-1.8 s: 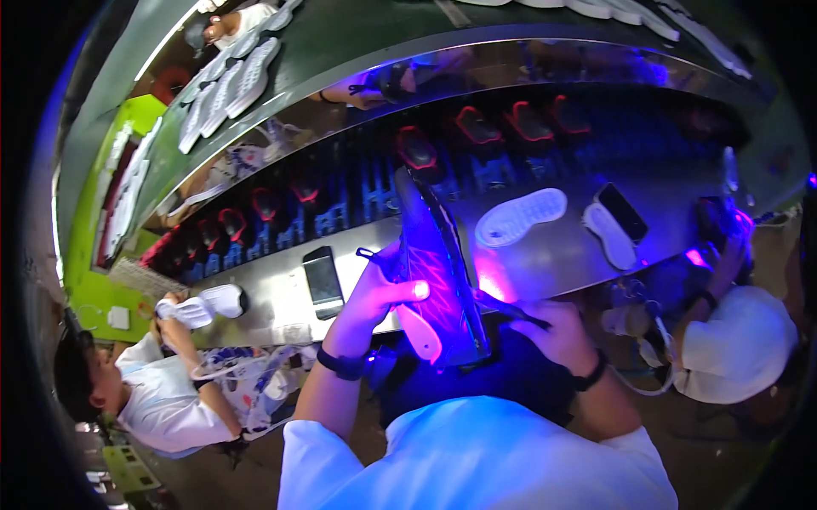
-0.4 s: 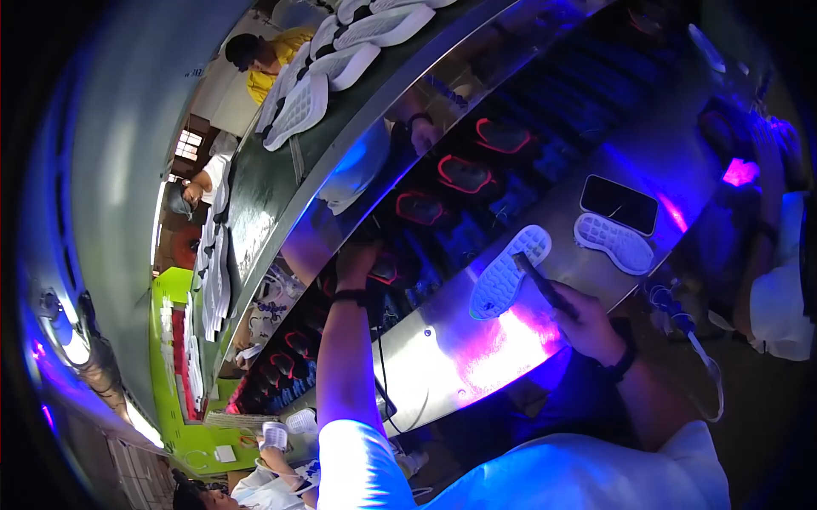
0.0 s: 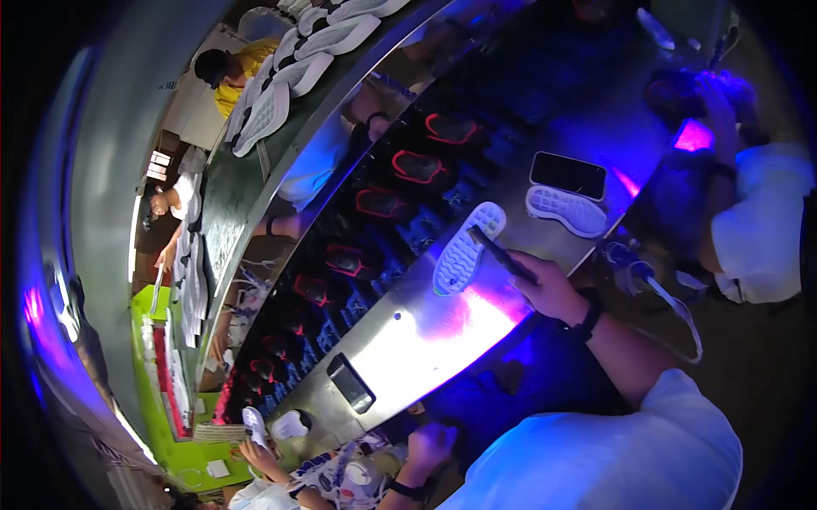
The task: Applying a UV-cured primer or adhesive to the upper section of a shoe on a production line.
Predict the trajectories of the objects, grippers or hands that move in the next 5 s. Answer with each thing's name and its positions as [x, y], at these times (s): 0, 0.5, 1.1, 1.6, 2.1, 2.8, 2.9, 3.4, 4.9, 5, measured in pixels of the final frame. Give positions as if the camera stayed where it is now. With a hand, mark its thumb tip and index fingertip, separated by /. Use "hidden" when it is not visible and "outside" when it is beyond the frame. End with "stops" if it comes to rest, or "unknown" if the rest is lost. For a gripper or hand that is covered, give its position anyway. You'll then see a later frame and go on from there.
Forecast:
black glue brush with hose: [500, 255] [503, 243] [513, 232] [535, 196] [519, 214] [515, 242] [507, 244] [514, 239] [497, 341] [511, 355]
black shoe upper with red trim: [380, 204] [380, 204] [380, 204] [380, 204] [380, 204] [360, 216] [354, 223] [372, 278] [449, 390] [449, 393]
left hand: [449, 425]/[438, 431] [485, 337]/[475, 333] [491, 349]/[483, 344] [463, 386]/[456, 383] [449, 386]/[443, 381] [350, 212]/[336, 193] [343, 193]/[328, 177] [325, 283]/[339, 271] [472, 422]/[465, 409] [471, 422]/[465, 407]
right hand: [512, 281]/[504, 255] [511, 267]/[500, 242] [523, 254]/[513, 230] [542, 226]/[535, 200] [533, 240]/[526, 214] [527, 269]/[517, 241] [522, 269]/[514, 241] [530, 265]/[518, 243] [504, 352]/[497, 336] [520, 365]/[513, 350]

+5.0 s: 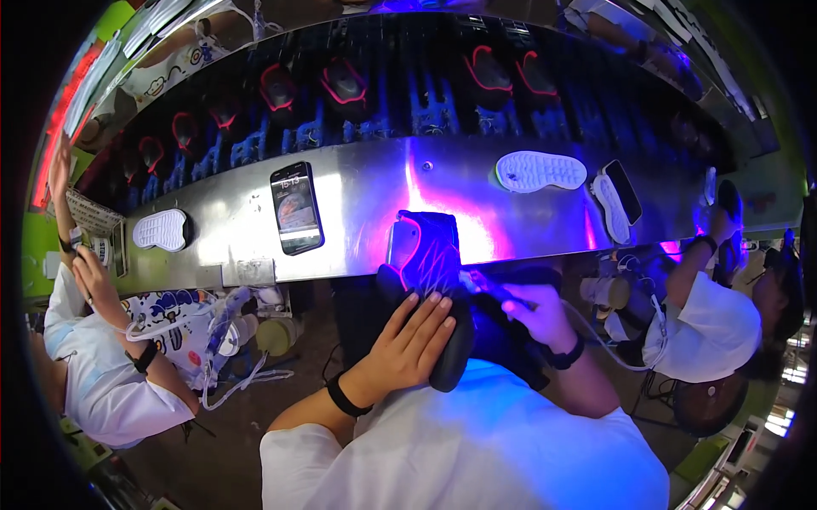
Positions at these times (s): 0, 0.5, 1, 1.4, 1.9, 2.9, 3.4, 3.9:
black glue brush with hose: [498, 291] [515, 304] [545, 321] [572, 320] [597, 258] [577, 201] [561, 228] [557, 244]
black shoe upper with red trim: [430, 291] [446, 281] [474, 277] [497, 253] [505, 213] [503, 238] [515, 261] [506, 267]
left hand: [438, 339]/[448, 317] [469, 336]/[470, 296] [506, 320]/[514, 267] [537, 290]/[535, 226] [543, 247]/[532, 170] [523, 302]/[509, 214] [537, 265]/[516, 220] [520, 253]/[499, 221]
right hand: [504, 306]/[500, 287] [526, 323]/[517, 302] [551, 339]/[540, 320] [569, 342]/[570, 319] [599, 283]/[603, 254] [588, 230]/[583, 196] [572, 251]/[568, 226] [564, 261]/[560, 238]

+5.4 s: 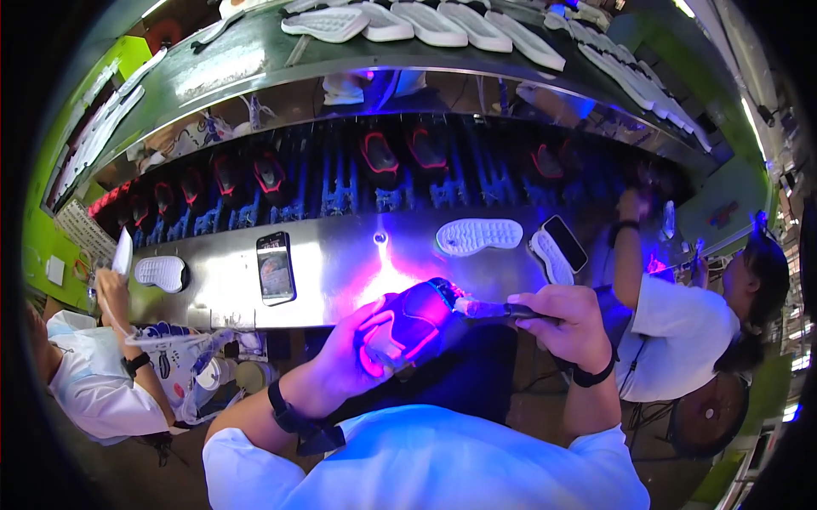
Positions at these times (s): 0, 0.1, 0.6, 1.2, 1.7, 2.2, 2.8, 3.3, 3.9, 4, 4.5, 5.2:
black glue brush with hose: [500, 310] [486, 307] [447, 305] [479, 266] [502, 269] [506, 254] [499, 248] [517, 262] [504, 291] [479, 296] [452, 305] [459, 321]
black shoe upper with red trim: [408, 325] [402, 322] [377, 333] [419, 311] [360, 224] [298, 177] [300, 172] [302, 165] stops
black shoe upper with red trim: [428, 149] [428, 149] [428, 149] [428, 149] [428, 149] [428, 149] [431, 152] [460, 272] [416, 295] [401, 317] [398, 332] [405, 328]
left hand: [377, 297]/[413, 304] [372, 309]/[410, 321] [372, 325]/[416, 345] [403, 295]/[422, 281] [356, 209]/[342, 188] [316, 139]/[310, 120] [402, 148]/[397, 139] [409, 306]/[445, 270] [423, 313]/[400, 260] [426, 348]/[397, 298] [407, 369]/[407, 353] [412, 367]/[413, 347]
right hand: [520, 321]/[514, 294] [508, 321]/[498, 294] [462, 315]/[453, 287] [483, 285]/[483, 268] [502, 292]/[502, 270] [505, 277]/[511, 257] [498, 271]/[504, 252] [516, 287]/[517, 266] [507, 308]/[508, 289] [484, 309]/[483, 290] [453, 315]/[451, 299] [461, 331]/[455, 319]

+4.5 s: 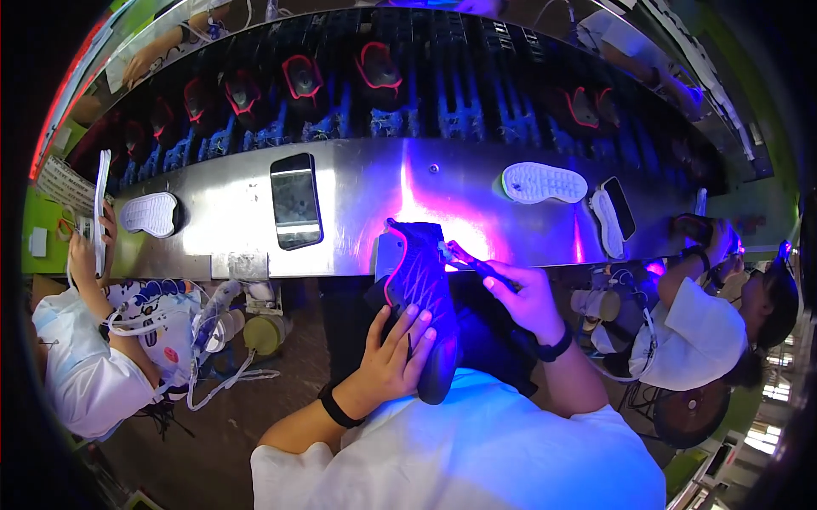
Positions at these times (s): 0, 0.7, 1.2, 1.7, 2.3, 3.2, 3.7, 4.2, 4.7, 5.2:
black glue brush with hose: [485, 269] [492, 289] [518, 314] [523, 301] [547, 329] [576, 229] [570, 208] [596, 231] [572, 265] [564, 288]
black shoe upper with red trim: [421, 303] [432, 301] [474, 300] [503, 296] [531, 286] [533, 176] [518, 189] [590, 252] [573, 257] [538, 239]
left hand: [426, 349]/[429, 330] [433, 347]/[437, 323] [473, 344]/[474, 303] [485, 334]/[493, 294] [513, 315]/[518, 261] [536, 232]/[523, 149] [472, 260]/[478, 167] [551, 310]/[541, 229] [543, 273]/[522, 241] [508, 245]/[476, 213]
right hand: [486, 281]/[484, 261] [493, 303]/[486, 285] [529, 331]/[520, 308] [535, 322]/[526, 301] [551, 349]/[543, 326] [585, 252]/[588, 227] [574, 226]/[565, 205] [601, 255]/[594, 225] [576, 281]/[574, 258] [579, 305]/[569, 287]

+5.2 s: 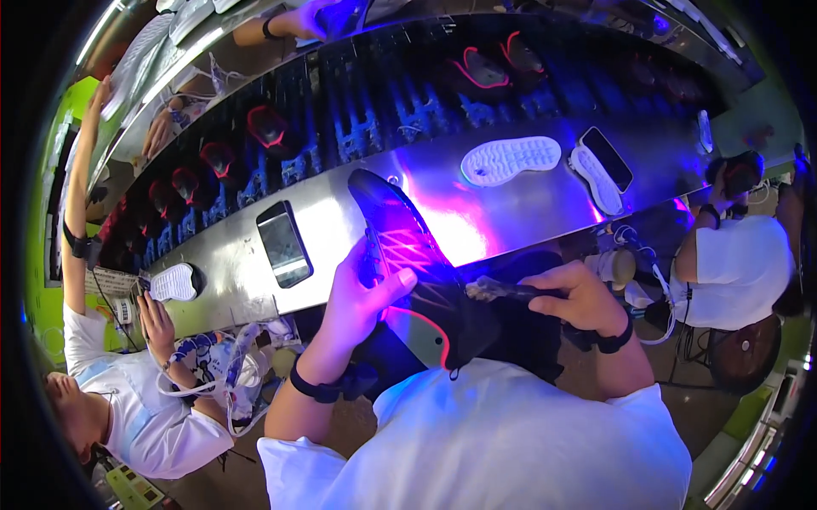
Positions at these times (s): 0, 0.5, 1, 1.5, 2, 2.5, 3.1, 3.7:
black glue brush with hose: [511, 291] [558, 308] [569, 298] [505, 288] [527, 288] [515, 271] [549, 173] [546, 176]
black shoe upper with red trim: [415, 274] [449, 294] [453, 330] [406, 318] [420, 354] [400, 194] hidden hidden
left hand: [409, 273]/[390, 235] [424, 268]/[411, 243] [403, 270]/[439, 274] [387, 291]/[446, 301] [407, 287]/[457, 282] [373, 196]/[356, 161] [322, 73]/[306, 63] [407, 51]/[396, 66]
right hand: [530, 308]/[518, 286] [569, 323]/[562, 298] [580, 303]/[574, 273] [544, 281]/[531, 250] [537, 292]/[529, 267] [515, 287]/[512, 262] [542, 212]/[543, 187] [536, 211]/[537, 185]

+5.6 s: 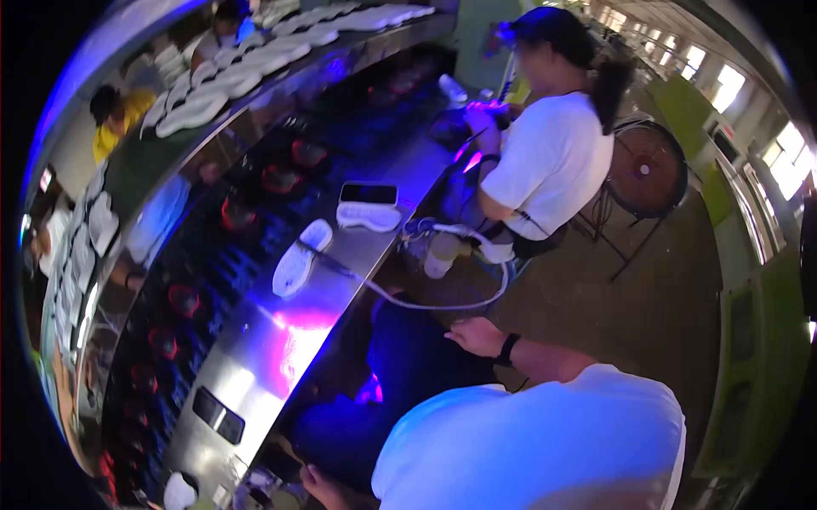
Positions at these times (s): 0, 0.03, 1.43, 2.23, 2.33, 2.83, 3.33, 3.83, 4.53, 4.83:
black glue brush with hose: [327, 260] [327, 260] [327, 260] [327, 260] [327, 260] [327, 260] [327, 260] [327, 260] [318, 246] [324, 225]
left hand: [321, 466]/[324, 466] [321, 464]/[322, 465] [243, 445]/[244, 452] [302, 416]/[301, 419] [310, 421]/[310, 423] [329, 426]/[328, 428] [310, 430]/[309, 430] outside [324, 367]/[318, 319] [263, 311]/[249, 299]
right hand: [445, 338]/[455, 339] [445, 332]/[455, 333] [436, 333]/[433, 332] [484, 340]/[485, 340] [488, 340]/[490, 340] [486, 337]/[490, 339] [463, 330]/[466, 333] [492, 335]/[495, 344] [346, 261]/[345, 245] [347, 253]/[341, 248]

